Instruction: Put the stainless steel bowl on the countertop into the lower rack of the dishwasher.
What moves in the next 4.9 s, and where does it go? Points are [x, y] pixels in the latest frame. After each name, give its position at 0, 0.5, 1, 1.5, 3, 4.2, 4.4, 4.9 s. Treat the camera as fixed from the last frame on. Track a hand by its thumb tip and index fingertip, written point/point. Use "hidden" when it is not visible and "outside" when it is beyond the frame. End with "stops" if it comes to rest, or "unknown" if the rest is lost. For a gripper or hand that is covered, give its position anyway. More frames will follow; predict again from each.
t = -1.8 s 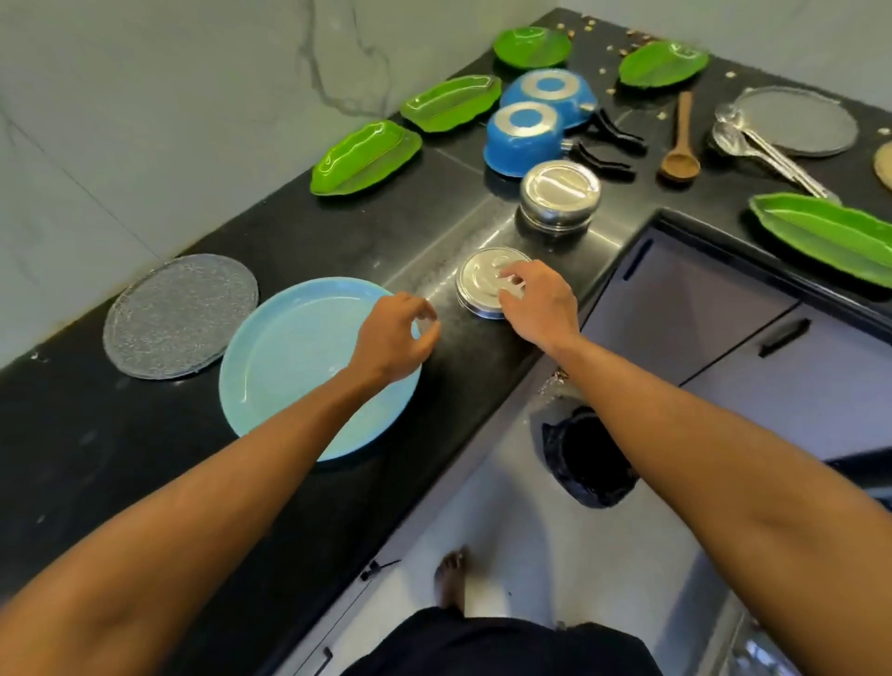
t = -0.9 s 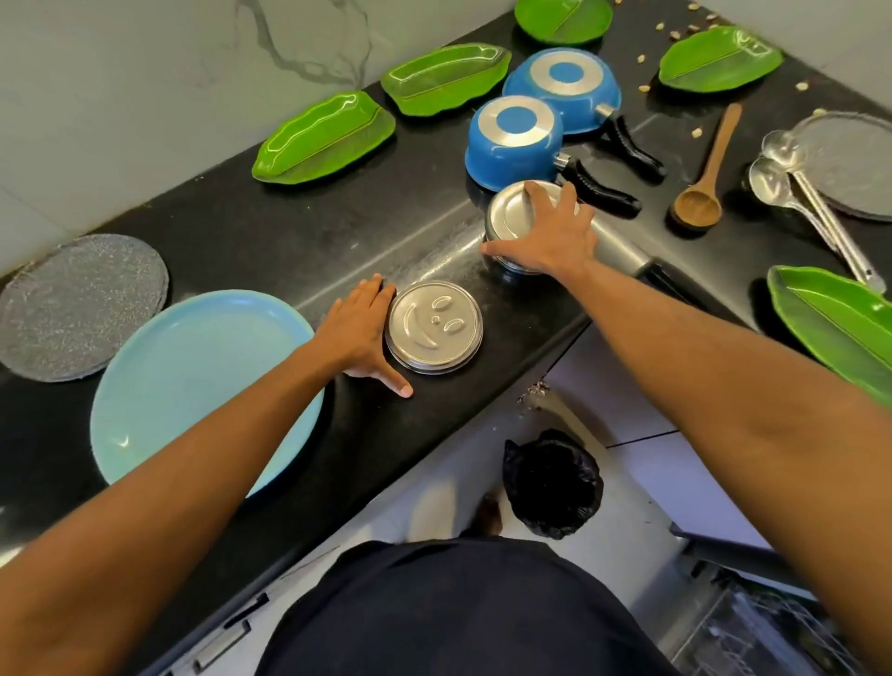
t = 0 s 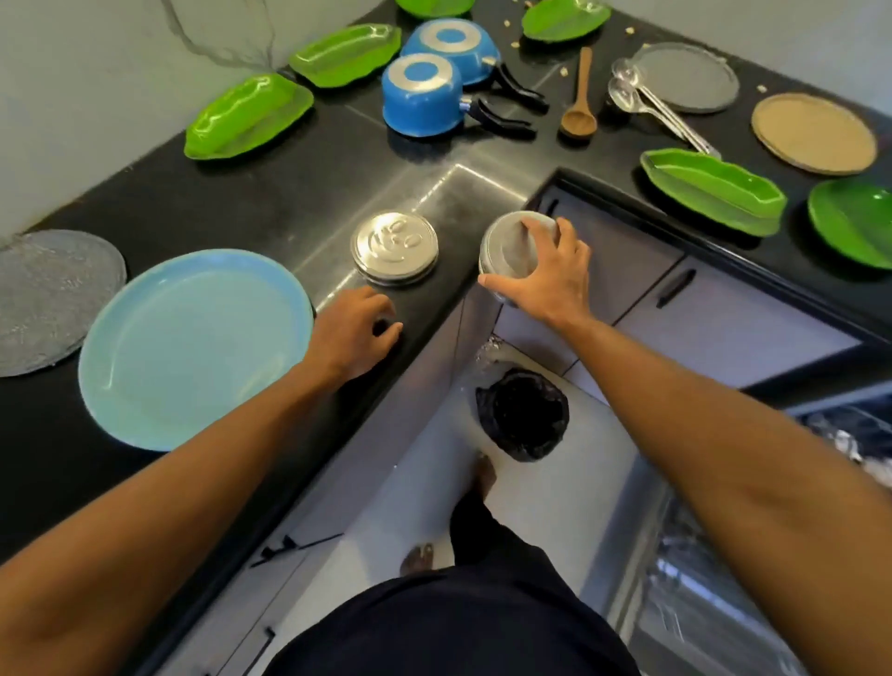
plain stainless steel bowl: [517, 250] [634, 495] outside outside [816, 627] [820, 634] stops
left hand: [399, 328]/[391, 319] [483, 491]/[476, 497] [636, 630]/[635, 635] [785, 648]/[785, 653] [809, 570]/[793, 566] [702, 516]/[706, 514] [611, 442]/[607, 436] [403, 306]/[385, 288]
right hand: [482, 275]/[527, 223] [591, 510]/[642, 458] outside/[880, 671] outside [779, 650]/[827, 604] [788, 592]/[785, 577] [685, 494]/[688, 484] [446, 297]/[458, 266]

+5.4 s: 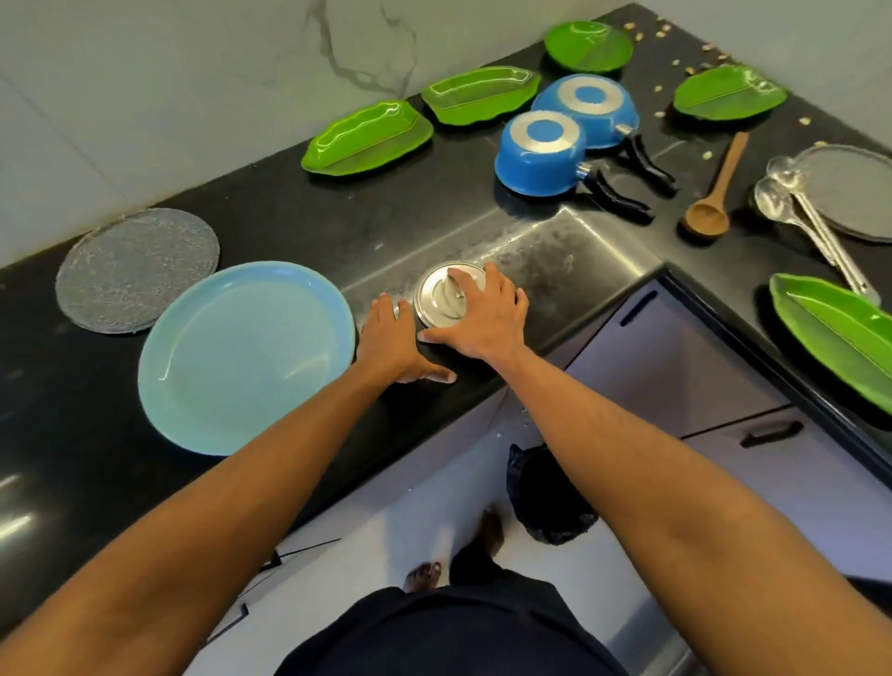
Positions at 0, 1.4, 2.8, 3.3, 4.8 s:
smiley-embossed stainless steel bowl: [452, 295] [600, 604] outside outside outside
left hand: [456, 376]/[406, 300] [460, 539]/[460, 538] outside outside outside
right hand: [419, 331]/[455, 273] [556, 603]/[621, 583] outside outside outside

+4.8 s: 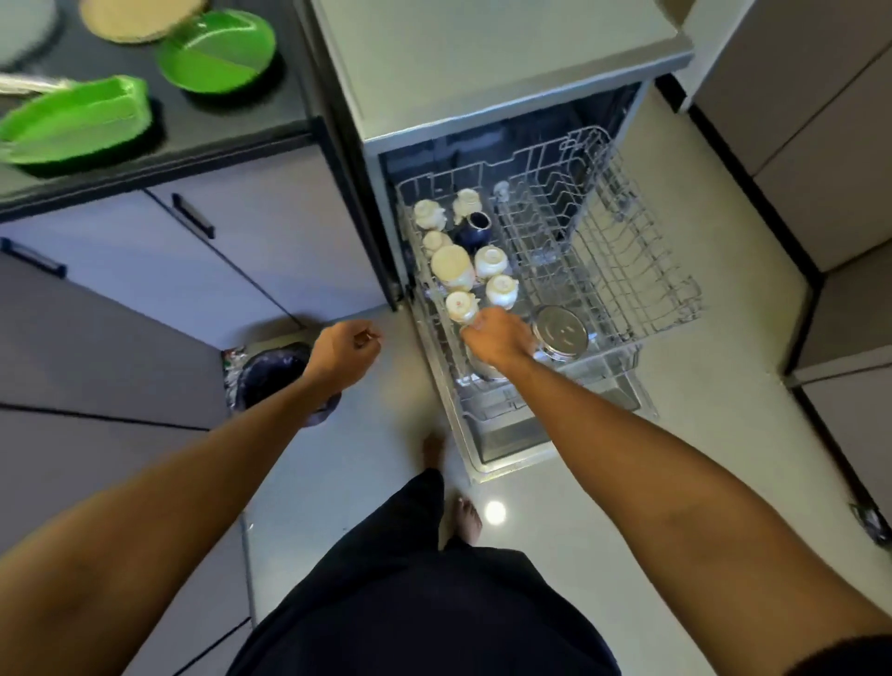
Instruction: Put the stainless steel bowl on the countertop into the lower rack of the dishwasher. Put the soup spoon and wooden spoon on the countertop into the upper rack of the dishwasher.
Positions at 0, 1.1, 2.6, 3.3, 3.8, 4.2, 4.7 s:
long steel soup spoon: outside outside outside outside outside outside [4, 168]
left hand: [375, 341]/[378, 344] outside outside outside outside outside [117, 292]/[126, 292]
right hand: [468, 331]/[476, 336] outside outside outside outside outside [49, 153]/[58, 176]

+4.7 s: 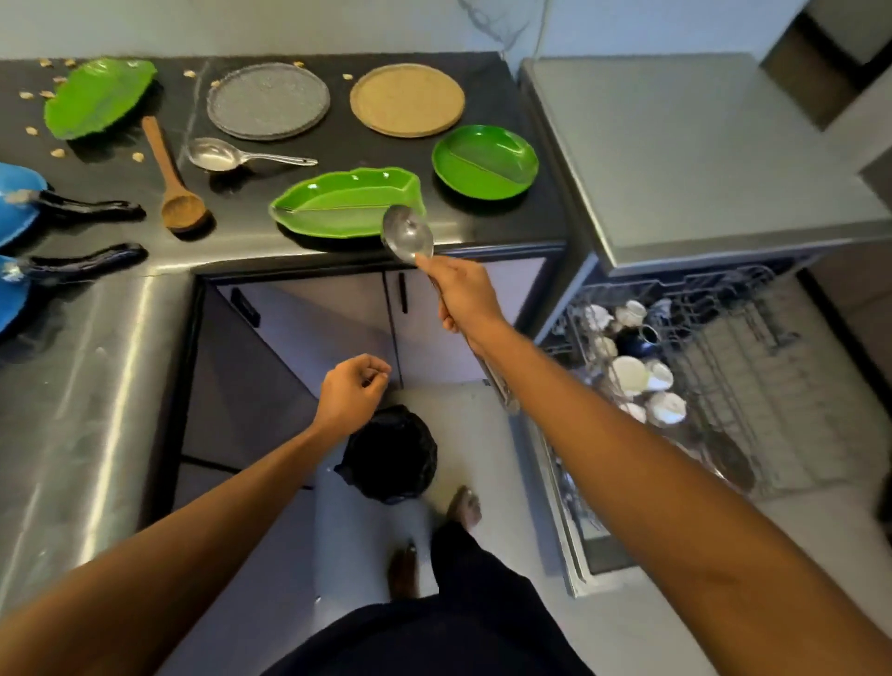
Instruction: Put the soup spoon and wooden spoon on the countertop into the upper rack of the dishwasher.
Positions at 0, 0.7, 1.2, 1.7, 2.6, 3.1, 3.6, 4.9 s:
long steel soup spoon: [438, 289] [825, 473] [868, 357] [867, 296] [832, 283] [815, 284] [820, 313] hidden
left hand: [380, 375]/[387, 376] [658, 422]/[677, 428] [785, 301]/[791, 300] [810, 266]/[827, 234] [822, 259]/[826, 229] [821, 258]/[821, 229] stops
right hand: [416, 258]/[419, 280] [782, 413]/[790, 400] [869, 335]/[863, 323] [870, 327]/[874, 290] [814, 305]/[814, 280] [805, 296]/[799, 278] [820, 317]/[806, 299] [734, 312]/[730, 287]

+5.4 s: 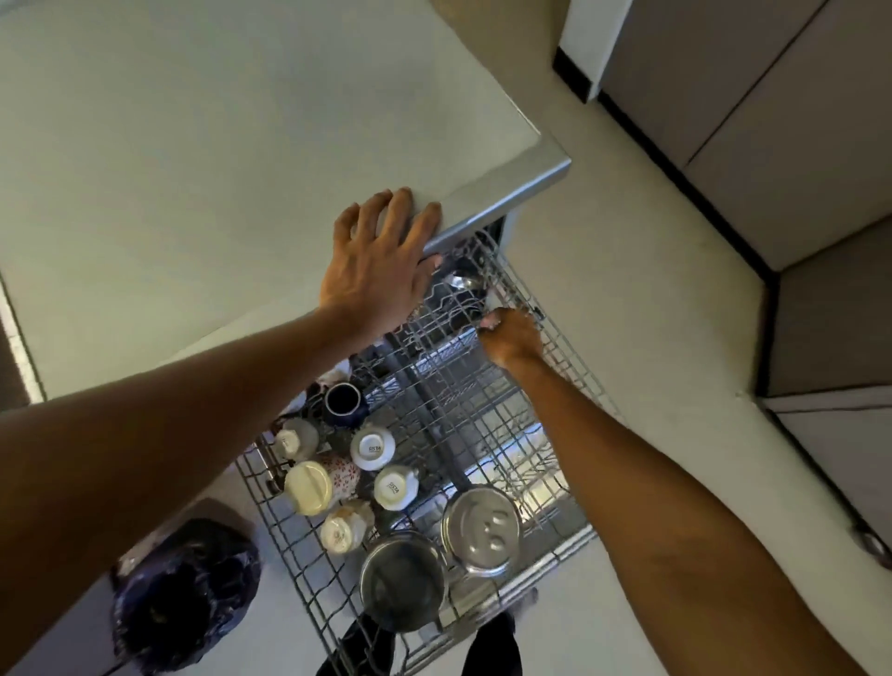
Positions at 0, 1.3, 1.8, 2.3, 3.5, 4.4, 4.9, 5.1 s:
short steel soup spoon: hidden outside outside outside outside [479, 398] [505, 297] [480, 299]
left hand: [435, 258]/[426, 208] outside outside outside outside [335, 321]/[349, 269] [440, 266]/[442, 185] [438, 267]/[437, 183]
right hand: [480, 326]/[480, 326] outside outside outside outside [482, 349]/[513, 356] [487, 287]/[504, 285] [468, 296]/[480, 290]

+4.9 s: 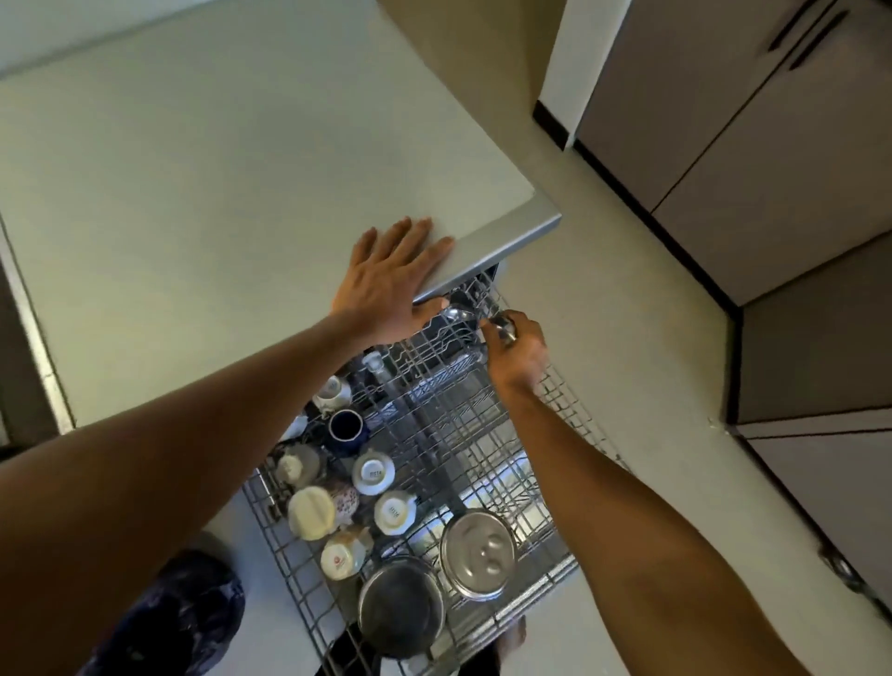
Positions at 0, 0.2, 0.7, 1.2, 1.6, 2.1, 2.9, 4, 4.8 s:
short steel soup spoon: [502, 330] [477, 333] [508, 335] [496, 351] [498, 368] [506, 380] [479, 352] [464, 351] [464, 351]
left hand: [448, 303]/[450, 234] [445, 304]/[446, 232] [446, 305]/[447, 234] [443, 302]/[446, 232] [443, 303]/[444, 233] [443, 302]/[444, 234] [443, 303]/[444, 235] [430, 307]/[436, 245] outside
right hand: [485, 321]/[500, 319] [466, 328]/[476, 323] [499, 326]/[511, 321] [484, 356]/[479, 338] [491, 384]/[494, 352] [502, 382]/[513, 366] [481, 362]/[470, 347] [490, 417]/[483, 411] outside

